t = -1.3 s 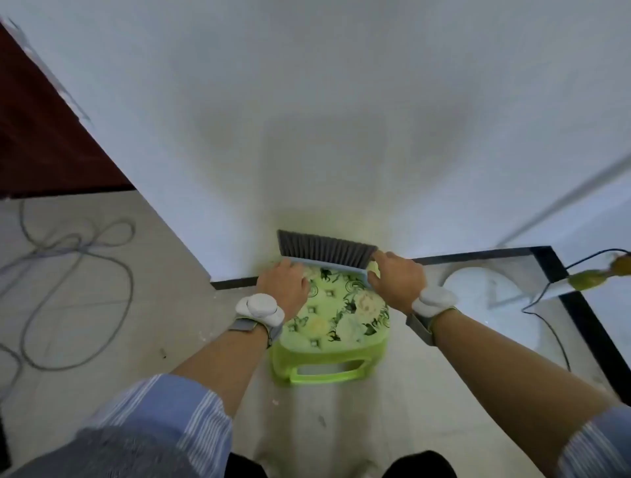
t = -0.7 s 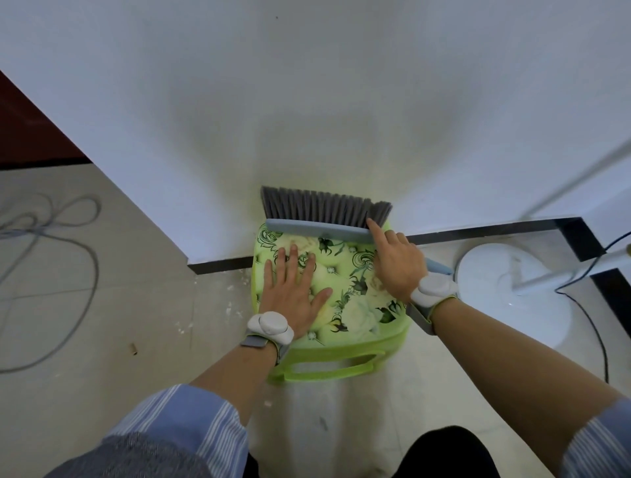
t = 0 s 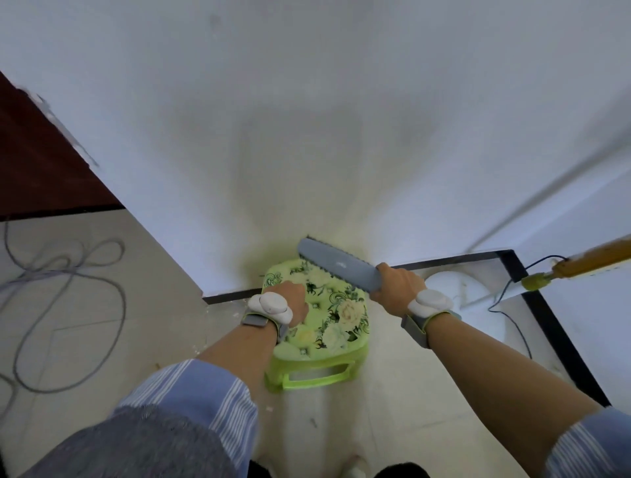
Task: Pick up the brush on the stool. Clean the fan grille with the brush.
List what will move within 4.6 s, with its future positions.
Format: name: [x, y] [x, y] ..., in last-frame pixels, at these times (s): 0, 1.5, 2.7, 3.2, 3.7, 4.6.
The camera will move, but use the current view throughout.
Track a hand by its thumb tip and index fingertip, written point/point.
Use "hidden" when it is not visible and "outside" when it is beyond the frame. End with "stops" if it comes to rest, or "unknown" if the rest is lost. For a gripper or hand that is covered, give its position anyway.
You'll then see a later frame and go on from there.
blue hand brush with gray bristles: [347, 268] outside outside outside hidden outside
white and yellow pedestal fan with blue blades: [552, 275] [552, 275] outside outside outside outside
left hand: [301, 298]/[293, 302] outside outside outside outside outside
right hand: [373, 289]/[382, 274] outside outside outside unknown

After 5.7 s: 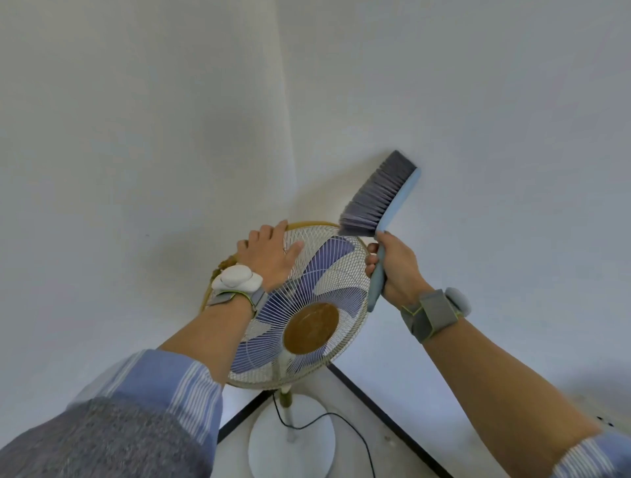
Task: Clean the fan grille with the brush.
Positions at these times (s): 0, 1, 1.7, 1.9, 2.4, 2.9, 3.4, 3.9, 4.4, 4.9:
blue hand brush with gray bristles: [382, 209] [331, 213] [377, 214] [345, 212] [348, 255] [296, 244] [321, 240] [264, 256] [331, 283] [277, 282]
white and yellow pedestal fan with blue blades: [291, 323] [281, 319] [283, 319] [272, 319] [257, 313] [245, 311] [243, 314] [222, 325] [239, 329] [233, 333]
left hand: [300, 239]/[282, 220] [283, 234]/[270, 219] [274, 227]/[270, 228] [275, 229]/[268, 240] [266, 222]/[256, 239] [254, 221]/[249, 239] [251, 227]/[255, 238] [217, 243]/[252, 267] [234, 243]/[261, 276] [232, 247]/[252, 275]
right hand: [376, 234]/[373, 238] [334, 259]/[349, 244] [366, 244]/[363, 263] [330, 244]/[323, 262] [328, 294]/[331, 308] [257, 294]/[259, 309] [286, 288]/[293, 300] [231, 307]/[225, 318] [286, 329]/[295, 341] [237, 337]/[233, 346]

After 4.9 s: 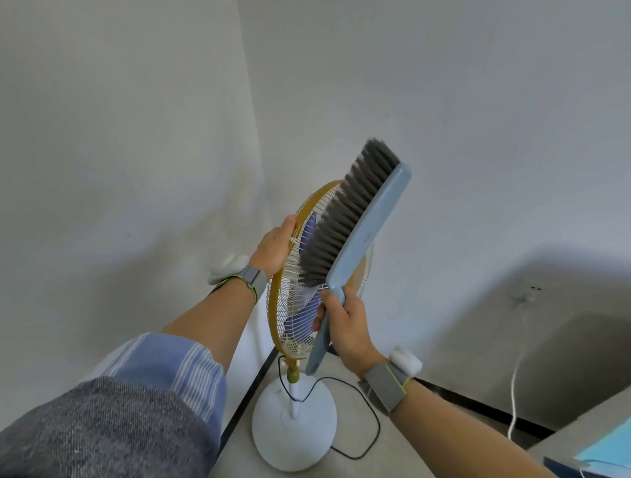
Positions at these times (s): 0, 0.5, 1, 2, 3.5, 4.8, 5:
blue hand brush with gray bristles: [353, 233] [414, 250] [376, 281] [376, 241] [307, 277] [365, 251] [332, 268]
white and yellow pedestal fan with blue blades: [308, 296] [319, 289] [321, 279] [318, 273] [281, 277] [293, 272] [294, 272]
left hand: [294, 211]/[301, 240] [290, 214]/[293, 213] [296, 211]/[290, 209] [278, 208]/[273, 206] [299, 204]/[287, 213] [280, 199]/[270, 208] [284, 195]/[273, 204]
right hand: [325, 293]/[325, 302] [385, 282]/[381, 287] [367, 313]/[365, 322] [368, 276]/[368, 288] [276, 334]/[277, 347] [331, 294]/[337, 303] [313, 315]/[318, 321]

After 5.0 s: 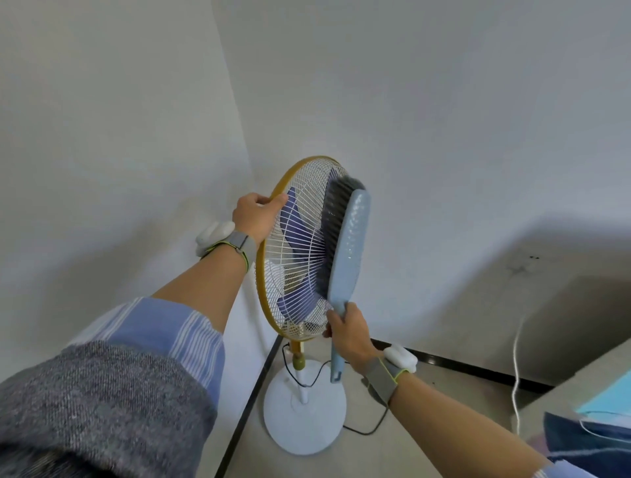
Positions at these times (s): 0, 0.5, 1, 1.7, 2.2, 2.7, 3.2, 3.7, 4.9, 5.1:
blue hand brush with gray bristles: [342, 261] [355, 236] [363, 223] [386, 273] [342, 263] [386, 221] [360, 247] [334, 264] [334, 273] [322, 294]
white and yellow pedestal fan with blue blades: [304, 270] [309, 268] [315, 269] [328, 256] [315, 238] [318, 258] [315, 265] [310, 265] [306, 256] [301, 254]
left hand: [286, 189]/[274, 200] [286, 198]/[280, 206] [297, 228]/[284, 253] [319, 204]/[285, 227] [315, 201]/[281, 224] [285, 214]/[273, 243] [280, 229]/[265, 255] [278, 227]/[266, 252] [284, 251]/[259, 271] [284, 241]/[256, 264]
right hand: [328, 312]/[334, 318] [348, 280]/[355, 287] [352, 263]/[355, 276] [368, 316]/[369, 325] [330, 320]/[332, 330] [364, 267]/[363, 276] [364, 293]/[369, 298] [337, 322]/[340, 328] [325, 321]/[326, 331] [318, 344]/[324, 350]

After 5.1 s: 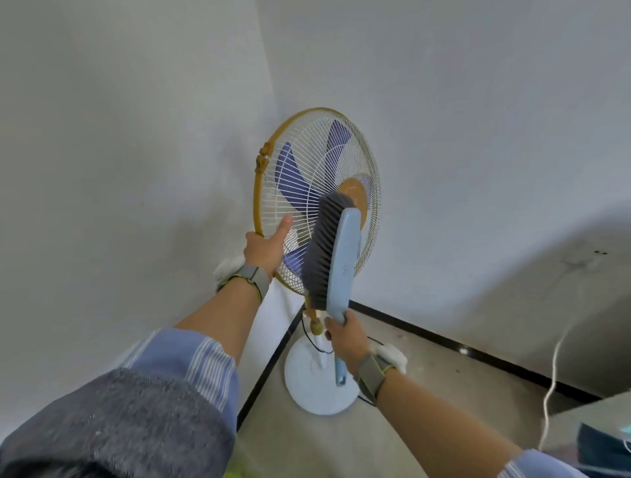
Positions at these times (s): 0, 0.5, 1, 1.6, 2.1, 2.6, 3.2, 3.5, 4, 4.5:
blue hand brush with gray bristles: [334, 268] [326, 284] [390, 268] [408, 237] [376, 192] [390, 241] [381, 248] [378, 259] [380, 284] [361, 295]
white and yellow pedestal fan with blue blades: [313, 225] [308, 217] [316, 218] [322, 215] [325, 218] [328, 220] [332, 221] [328, 223] [333, 223] [326, 222]
left hand: [291, 209]/[268, 231] [290, 208]/[262, 228] [295, 211]/[269, 228] [297, 212]/[272, 231] [293, 220]/[269, 240] [295, 224]/[270, 246] [300, 227]/[273, 249] [296, 228]/[269, 251] [307, 230]/[278, 251] [297, 232]/[272, 252]
right hand: [324, 318]/[330, 325] [300, 336]/[303, 336] [360, 303]/[360, 304] [379, 271]/[388, 279] [351, 251]/[353, 251] [361, 265]/[361, 271] [356, 289]/[355, 296] [345, 297]/[342, 301] [355, 332]/[358, 332] [346, 309]/[350, 310]

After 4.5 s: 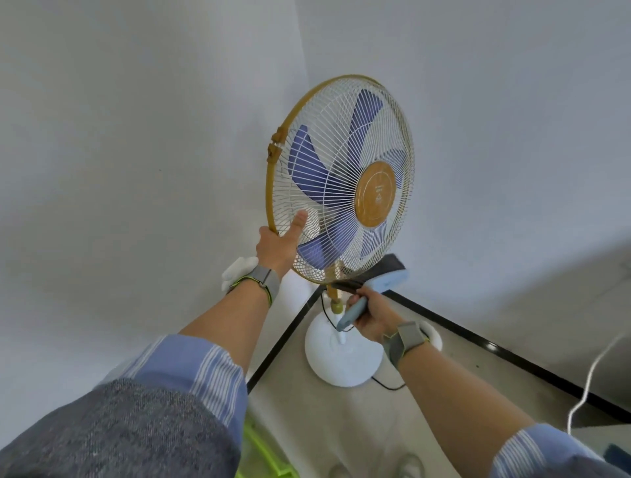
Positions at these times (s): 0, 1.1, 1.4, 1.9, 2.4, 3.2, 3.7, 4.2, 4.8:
blue hand brush with gray bristles: [371, 282] [374, 263] [370, 296] [410, 240] [393, 269] [446, 226] [433, 276] [428, 250] [458, 214]
white and yellow pedestal fan with blue blades: [338, 202] [329, 212] [328, 216] [337, 214] [344, 209] [359, 212] [361, 211] [359, 211] [368, 212]
left hand: [305, 211]/[281, 229] [298, 221]/[275, 235] [293, 224]/[270, 237] [297, 222]/[269, 237] [293, 216]/[264, 246] [305, 222]/[320, 253] [311, 220]/[333, 250] [307, 221]/[329, 250] [317, 219]/[335, 249]
right hand: [353, 293]/[357, 295] [358, 297]/[354, 302] [360, 324]/[359, 327] [384, 275]/[378, 288] [383, 284]/[384, 296] [430, 249]/[427, 265] [429, 293]/[435, 306] [423, 279]/[423, 300] [456, 230]/[452, 251]

